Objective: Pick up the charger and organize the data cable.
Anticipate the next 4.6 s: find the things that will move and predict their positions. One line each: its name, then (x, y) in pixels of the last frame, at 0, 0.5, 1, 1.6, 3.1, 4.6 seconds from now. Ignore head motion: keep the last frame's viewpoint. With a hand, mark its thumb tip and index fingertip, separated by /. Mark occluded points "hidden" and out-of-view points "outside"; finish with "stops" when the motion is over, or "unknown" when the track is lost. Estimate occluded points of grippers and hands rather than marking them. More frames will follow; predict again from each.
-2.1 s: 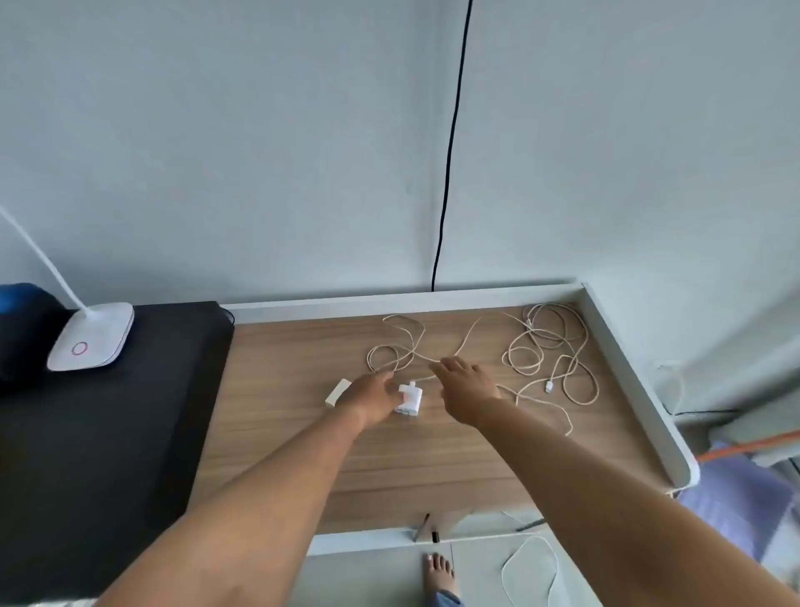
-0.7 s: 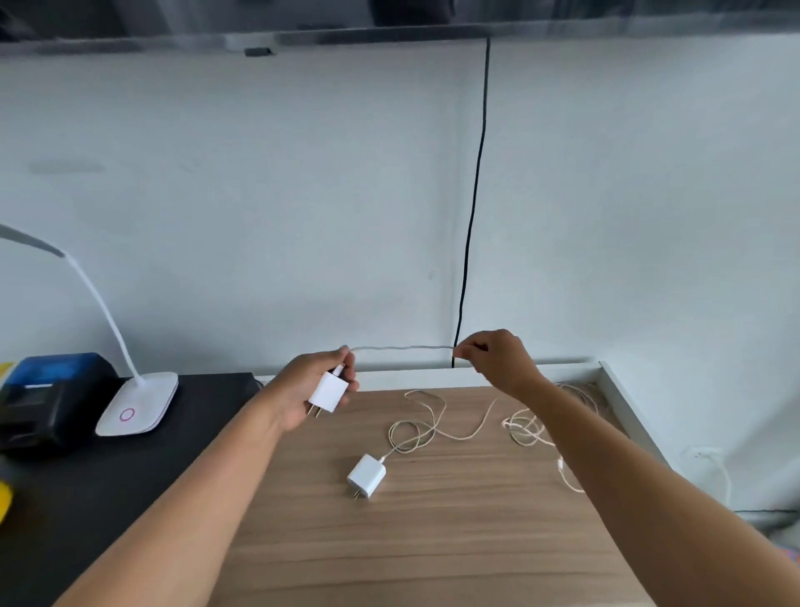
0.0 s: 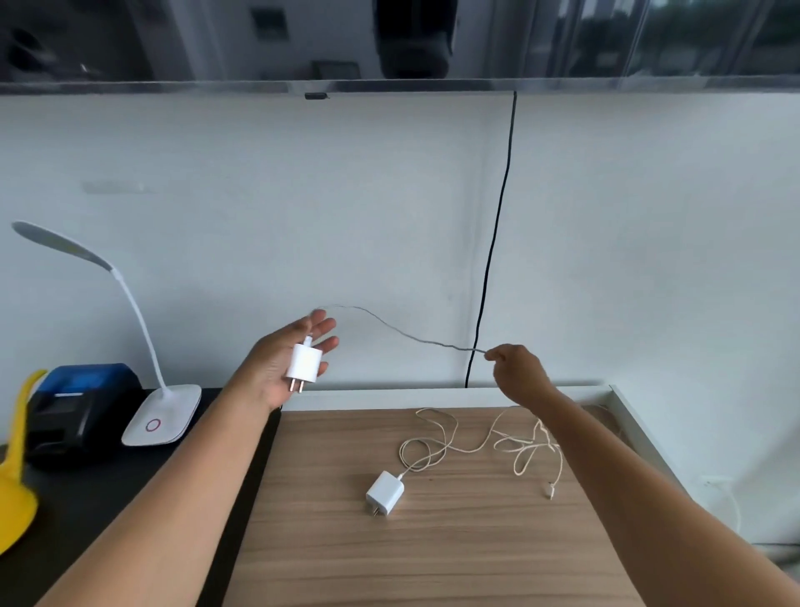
white charger with data cable: (304, 363) (376, 388) (356, 383) (266, 326) (354, 363) (365, 328)
left hand: (315, 319)/(326, 314) (411, 350)/(418, 357) (390, 340)/(385, 352) (275, 290)/(267, 298) (383, 317)/(380, 328) (388, 280)/(386, 288)
right hand: (504, 366)/(486, 360) (426, 358)/(426, 367) (457, 339)/(456, 344) (497, 363)/(495, 371) (469, 365)/(465, 355) (435, 411)/(414, 411)

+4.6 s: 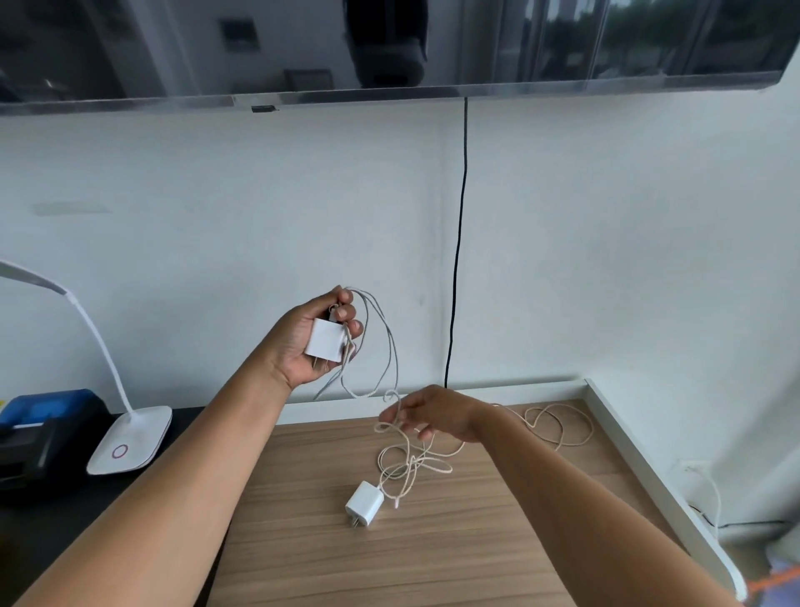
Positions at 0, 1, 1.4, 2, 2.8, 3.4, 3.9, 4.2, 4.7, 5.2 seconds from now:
white charger with data cable: (326, 340) (293, 313) (295, 316) (275, 304) (225, 293) (229, 293) (268, 306) (342, 341) (341, 384) (336, 366)
left hand: (346, 291)/(344, 299) (301, 269)/(296, 274) (305, 274)/(302, 278) (284, 263)/(275, 266) (225, 252)/(213, 257) (227, 257)/(213, 261) (286, 264)/(272, 269) (371, 301)/(371, 308) (385, 342)/(382, 354) (363, 304)/(350, 333)
right hand: (405, 418)/(385, 420) (410, 381)/(425, 375) (406, 356)/(390, 379) (415, 383)/(423, 381) (427, 367)/(419, 378) (432, 386)/(440, 381) (422, 383)/(430, 375) (384, 354)/(376, 329) (407, 349)/(403, 341) (397, 346)/(398, 351)

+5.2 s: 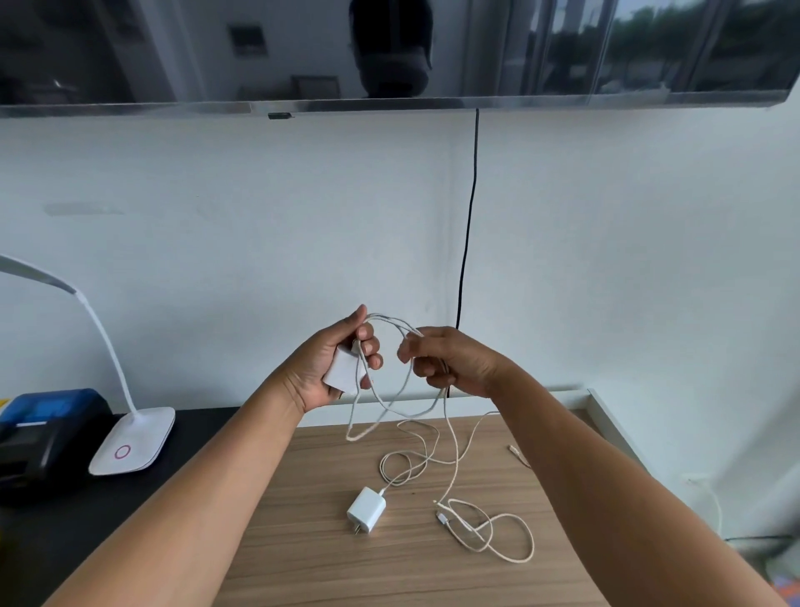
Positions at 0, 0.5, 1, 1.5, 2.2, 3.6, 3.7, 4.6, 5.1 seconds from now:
white charger with data cable: (345, 370) (339, 374) (330, 348) (288, 330) (330, 359) (304, 359) (295, 350) (356, 383) (362, 408)
left hand: (374, 310)/(360, 338) (359, 313)/(360, 338) (338, 294)/(349, 302) (294, 284)/(299, 294) (345, 319)/(355, 328) (331, 311)/(334, 323) (316, 302)/(321, 314) (378, 341)/(386, 352) (408, 375)/(408, 389)
right hand: (405, 353)/(405, 357) (430, 329)/(437, 330) (427, 356)/(424, 352) (472, 389)/(471, 397) (456, 338)/(436, 338) (455, 377)/(457, 383) (456, 387)/(459, 394) (412, 396)/(401, 416) (412, 356)/(423, 375)

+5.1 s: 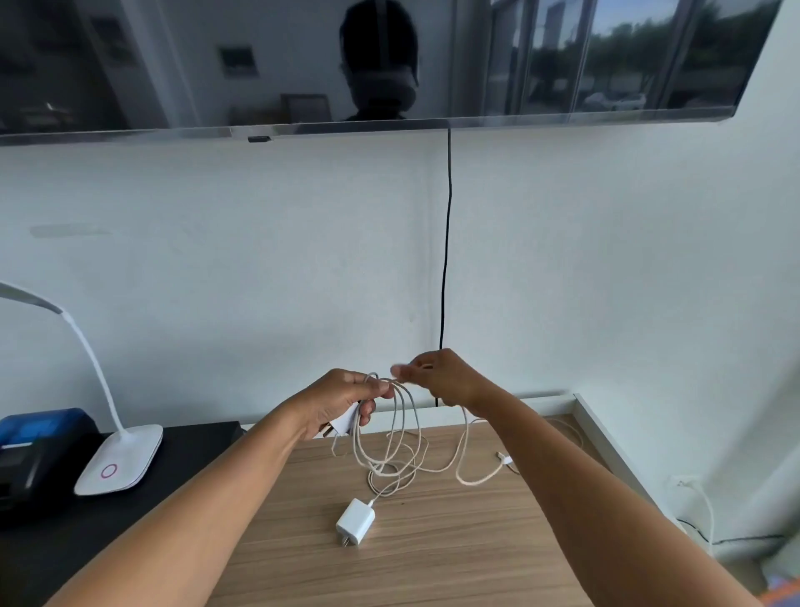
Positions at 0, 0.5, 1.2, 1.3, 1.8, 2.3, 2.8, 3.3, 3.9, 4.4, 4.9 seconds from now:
white charger with data cable: (345, 418) (331, 414) (290, 369) (292, 367) (265, 339) (322, 386) (340, 421) (338, 416) (430, 453) (461, 494) (463, 512)
left hand: (389, 385)/(390, 399) (371, 378)/(372, 395) (317, 336)/(321, 341) (324, 331)/(327, 338) (271, 306)/(281, 304) (345, 349)/(355, 360) (387, 385)/(387, 406) (391, 390)/(382, 402) (430, 454)/(424, 448) (456, 522)/(461, 514) (491, 561)/(467, 516)
right hand: (394, 365)/(406, 384) (417, 388)/(416, 392) (425, 407)/(418, 417) (433, 406)/(427, 415) (472, 403)/(464, 409) (391, 393)/(386, 402) (400, 382)/(399, 388) (394, 406)/(394, 424) (465, 461)/(455, 459) (487, 488)/(479, 477) (494, 517)/(484, 494)

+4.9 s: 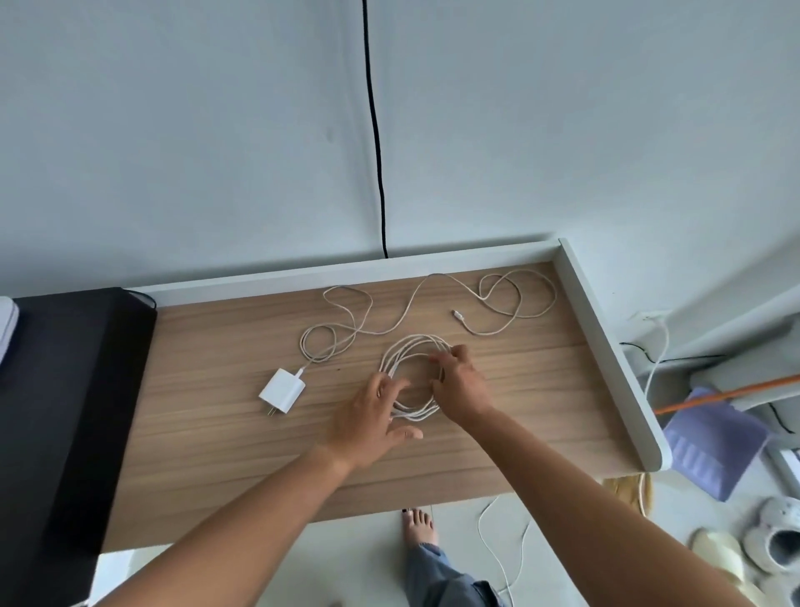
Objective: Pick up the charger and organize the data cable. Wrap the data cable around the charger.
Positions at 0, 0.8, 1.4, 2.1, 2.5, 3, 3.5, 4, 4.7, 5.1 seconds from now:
white charger with data cable: (402, 380) (349, 380) (329, 284) (272, 221) (286, 246) (313, 265) (303, 223) (275, 201) (297, 232) (304, 230)
left hand: (424, 433)/(406, 384) (364, 323)/(372, 351) (323, 301)/(328, 278) (276, 231)/(263, 220) (292, 257)/(285, 240) (300, 273)/(310, 257) (284, 232)/(294, 218) (269, 208)/(269, 196) (290, 241)/(295, 221) (287, 242)/(306, 225)
right hand: (437, 384)/(431, 358) (380, 335)/(374, 337) (344, 229)/(346, 233) (289, 286)/(296, 302) (303, 241)/(308, 247) (322, 207)/(319, 218) (335, 237)/(326, 259) (299, 251)/(303, 265) (309, 197)/(319, 203) (333, 195)/(320, 206)

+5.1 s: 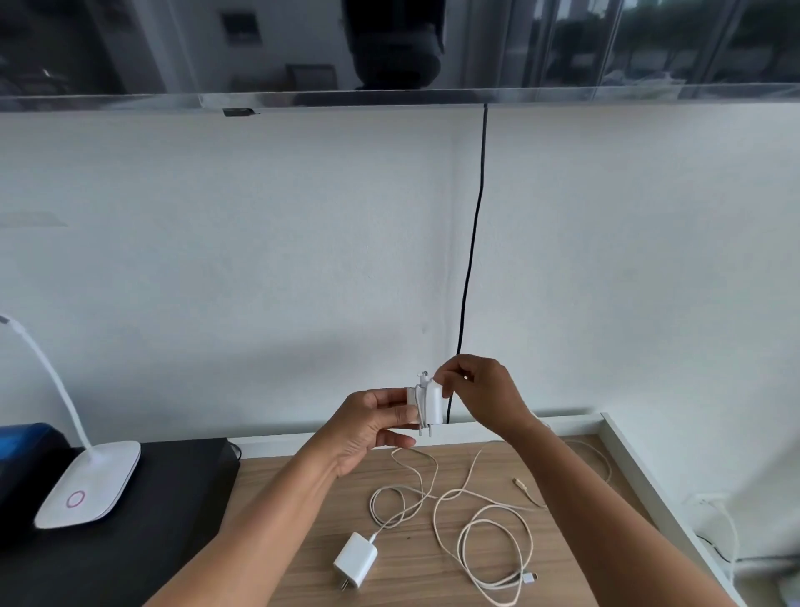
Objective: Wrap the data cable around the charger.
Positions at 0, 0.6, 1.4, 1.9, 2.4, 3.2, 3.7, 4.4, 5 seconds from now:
white charger with data cable: (425, 403) (406, 373) (426, 403) (450, 407) (418, 365) (421, 396) (432, 395) (411, 359) (414, 373)
left hand: (419, 412)/(424, 399) (404, 381)/(405, 375) (420, 409)/(422, 392) (437, 417)/(441, 394) (414, 377)/(415, 369) (413, 403)/(411, 387) (420, 405)/(429, 389) (413, 374)/(411, 363) (417, 365)/(422, 367)
right hand: (446, 378)/(438, 386) (416, 412)/(411, 419) (440, 370)/(439, 372) (458, 367)/(450, 374) (433, 400)/(436, 415) (439, 378)/(443, 381) (446, 367)/(442, 375) (425, 366)/(445, 409) (430, 368)/(427, 377)

